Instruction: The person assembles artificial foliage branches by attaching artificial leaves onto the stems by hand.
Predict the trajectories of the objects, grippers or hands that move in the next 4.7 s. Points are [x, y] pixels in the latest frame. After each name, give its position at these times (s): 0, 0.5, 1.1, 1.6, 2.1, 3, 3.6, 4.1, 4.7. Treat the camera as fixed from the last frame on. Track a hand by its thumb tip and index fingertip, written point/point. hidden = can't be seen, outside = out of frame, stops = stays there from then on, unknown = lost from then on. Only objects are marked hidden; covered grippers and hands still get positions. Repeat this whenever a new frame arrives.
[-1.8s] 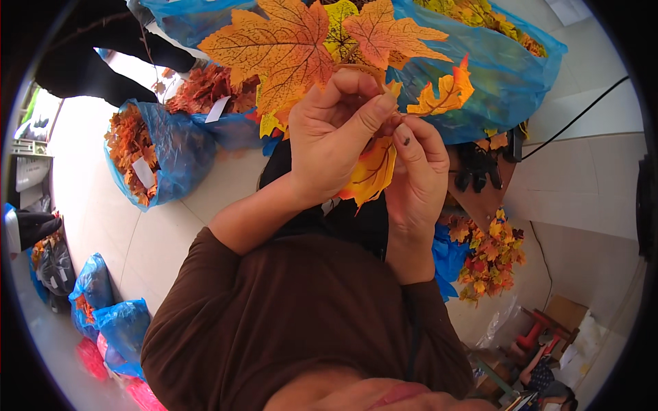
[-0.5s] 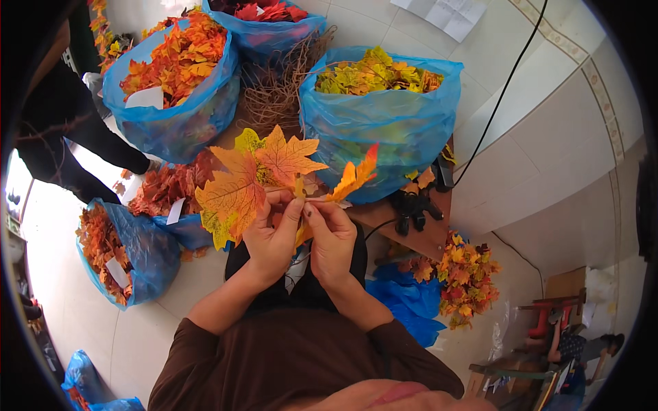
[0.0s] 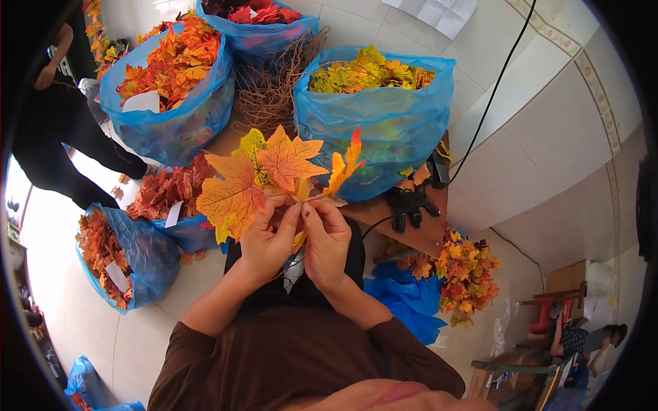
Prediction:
artificial autumn foliage branch: [269, 183] [262, 180] [263, 189] [268, 189] [266, 191] [267, 200] [260, 199] [245, 195] [236, 179]
yellow-orange leaf sprig: [324, 193] [307, 187] [319, 202] [310, 196] [308, 196] [306, 191] [288, 187] [269, 191] [259, 183]
left hand: [296, 211]/[295, 204] [291, 204]/[290, 201] [298, 205]/[298, 206] [292, 204]/[291, 206] [297, 199]/[295, 207] [272, 218]/[289, 216] [264, 233]/[291, 217] [236, 217]/[257, 212] [230, 214]/[243, 205]
right hand: [307, 210]/[304, 204] [302, 209]/[301, 202] [312, 218]/[312, 208] [306, 214]/[308, 205] [310, 206]/[310, 197] [311, 198]/[311, 189] [290, 195]/[287, 187] [357, 77]/[355, 80] [347, 82]/[361, 83]

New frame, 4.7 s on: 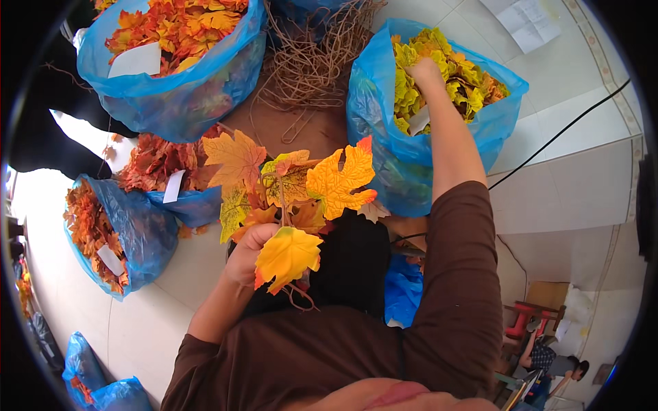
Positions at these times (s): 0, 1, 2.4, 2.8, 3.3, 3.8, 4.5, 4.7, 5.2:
artificial autumn foliage branch: [283, 200] [311, 192] [322, 281] [320, 276] [317, 283] [315, 285] [307, 295] [299, 283] [312, 263]
yellow-orange leaf sprig: [317, 211] [385, 179] [414, 245] [406, 241] [404, 248] [397, 247] [394, 252] [406, 222] [417, 237]
speckled yellow-green leaf sprig: hidden [439, 286] [423, 288] [423, 287] [420, 286] [419, 285] [418, 295] [416, 294] [414, 285]
left hand: [275, 253]/[292, 238] [381, 210]/[367, 207] [408, 292]/[402, 285] [402, 289]/[396, 282] [404, 294]/[398, 288] [401, 293]/[395, 285] [396, 296]/[389, 293] [396, 290]/[389, 289] [383, 284]/[378, 281]
right hand: [412, 66]/[425, 71] [447, 274]/[450, 256] [427, 285]/[429, 277] [427, 283]/[427, 276] [425, 283]/[426, 274] [423, 283]/[424, 273] [417, 290]/[419, 278] [406, 285]/[409, 272] [387, 278]/[391, 267]

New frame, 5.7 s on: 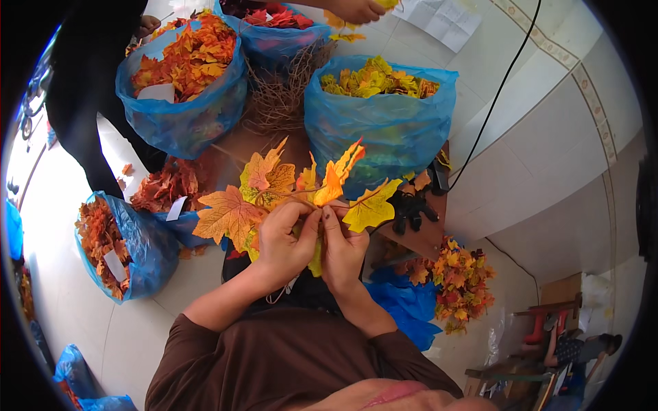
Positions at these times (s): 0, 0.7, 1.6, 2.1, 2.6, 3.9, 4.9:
artificial autumn foliage branch: [280, 195] [269, 187] [268, 186] [254, 196] [246, 199] [203, 195] [197, 179]
yellow-orange leaf sprig: [331, 177] [315, 145] [335, 157] [340, 154] [348, 165] [192, 192] [191, 181]
speckled yellow-green leaf sprig: [352, 218] [341, 212] [334, 226] [304, 215] [302, 219] [186, 208] [187, 200]
left hand: [314, 212]/[310, 214] [312, 201]/[310, 203] [316, 204]/[315, 207] [311, 210]/[313, 200] [300, 211]/[308, 208] [199, 198]/[199, 197] [197, 189]/[191, 179]
right hand: [328, 213]/[325, 205] [328, 212]/[326, 208] [335, 217]/[336, 207] [335, 211]/[333, 199] [318, 219]/[318, 210] [285, 12]/[286, 14] outside

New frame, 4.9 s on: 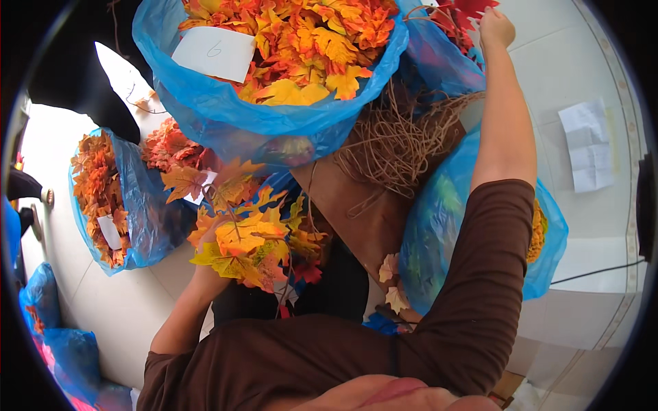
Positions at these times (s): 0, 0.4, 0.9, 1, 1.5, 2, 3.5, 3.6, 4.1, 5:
artificial autumn foliage branch: [252, 231] [252, 243] [274, 269] [280, 289] [381, 369] [420, 402] [354, 345] [342, 338] [386, 369] [408, 402]
yellow-orange leaf sprig: [242, 231] [230, 247] [281, 251] [284, 269] [407, 355] [459, 387] hidden hidden hidden [448, 393]
speckled yellow-green leaf sprig: [231, 262] [234, 277] [262, 291] [272, 309] [351, 382] outside [329, 349] [297, 333] [363, 367] [406, 407]
red and burgundy leaf sprig: [463, 12] [511, 28] [517, 290] [500, 348] outside outside [420, 389] [398, 386] [411, 390] outside
left hand: [250, 248]/[243, 227] [243, 257]/[245, 248] [262, 280]/[275, 271] [270, 299]/[286, 287] [373, 369]/[387, 369] [390, 410]/outside [332, 348]/[344, 337] [291, 337]/[313, 326] [367, 368]/[370, 365] outside/[421, 406]
right hand: [491, 7]/[486, 9] [530, 32]/[526, 29] [523, 284]/[546, 283] [494, 344]/[523, 346] [420, 405]/[428, 403] [458, 407]/[463, 399] [400, 387]/[399, 382] [368, 392]/[369, 388] [388, 394]/[384, 381] [422, 407]/[426, 399]

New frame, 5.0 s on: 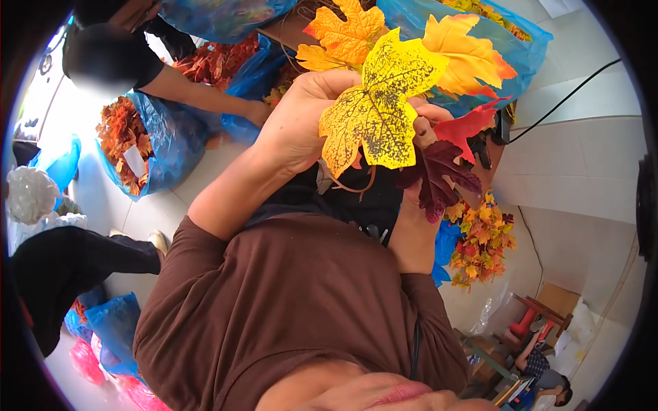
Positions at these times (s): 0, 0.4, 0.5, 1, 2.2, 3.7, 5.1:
artificial autumn foliage branch: [370, 82] [384, 85] [385, 86] [390, 85] [376, 72] [357, 75] [350, 83]
yellow-orange leaf sprig: [406, 43] [419, 53] [419, 51] [426, 66] [426, 40] [380, 51] [379, 65]
speckled yellow-green leaf sprig: [378, 103] [384, 110] [385, 111] [370, 88] [380, 73] [343, 98] [330, 101]
red and burgundy leaf sprig: [450, 154] [451, 156] [452, 156] [451, 156] [442, 161] [413, 150] [397, 149]
left hand: [389, 98]/[399, 97] [387, 102]/[395, 101] [390, 102]/[395, 101] [384, 86]/[396, 97] [381, 87]/[390, 68] [366, 116]/[368, 90] [339, 123]/[346, 119]
right hand: [416, 122]/[416, 111] [412, 122]/[416, 111] [412, 122]/[414, 110] [430, 119]/[421, 114] [410, 124]/[404, 113] [372, 124]/[373, 121] [353, 128]/[357, 120]

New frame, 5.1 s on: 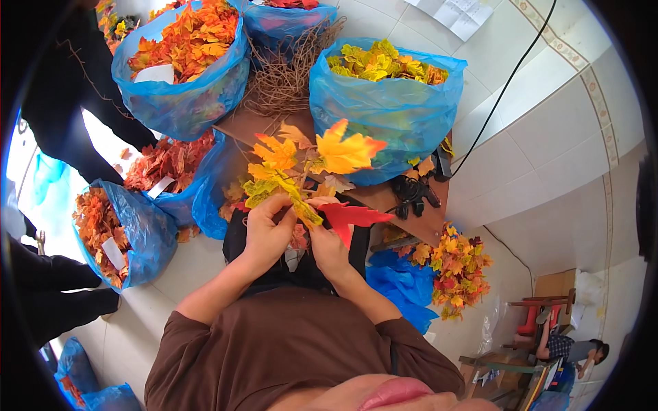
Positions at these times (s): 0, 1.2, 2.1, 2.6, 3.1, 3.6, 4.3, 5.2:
artificial autumn foliage branch: [296, 173] [294, 175] [257, 174] [222, 187] [213, 187] [215, 177] [203, 169] [205, 165]
yellow-orange leaf sprig: [317, 152] [317, 155] [261, 146] [206, 153] [193, 157] stops
speckled yellow-green leaf sprig: [283, 191] [273, 183] [229, 187] [194, 195] [186, 199] [190, 192] [187, 185] [191, 184]
red and burgundy leaf sprig: [344, 219] [332, 208] [266, 214] [218, 227] [210, 235] [206, 226] [208, 208] [212, 207]
left hand: [294, 209]/[298, 203] [291, 223]/[294, 222] [241, 224]/[244, 218] [204, 232]/[208, 225] [195, 235]/[197, 226] [195, 228]/[198, 218] [195, 215]/[198, 211] [198, 213]/[201, 209]
right hand: [305, 211]/[308, 203] [301, 207]/[302, 200] [246, 212]/[247, 197] [265, 113]/[262, 108] [197, 60]/[198, 60] [185, 40]/[187, 41] [197, 6]/[197, 9] [205, 18]/[210, 19]

